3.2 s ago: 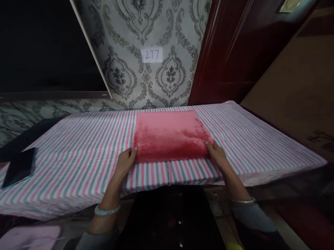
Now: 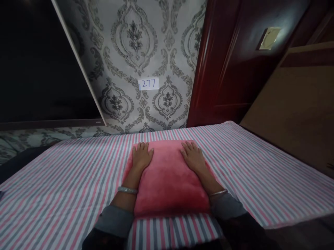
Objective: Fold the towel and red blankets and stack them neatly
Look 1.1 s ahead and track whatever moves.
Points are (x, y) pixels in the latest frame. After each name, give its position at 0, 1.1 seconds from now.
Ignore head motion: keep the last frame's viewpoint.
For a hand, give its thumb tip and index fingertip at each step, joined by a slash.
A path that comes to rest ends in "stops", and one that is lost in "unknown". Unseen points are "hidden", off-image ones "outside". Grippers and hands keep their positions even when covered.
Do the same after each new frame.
left hand: (151, 149)/(147, 143) (178, 198)/(176, 175)

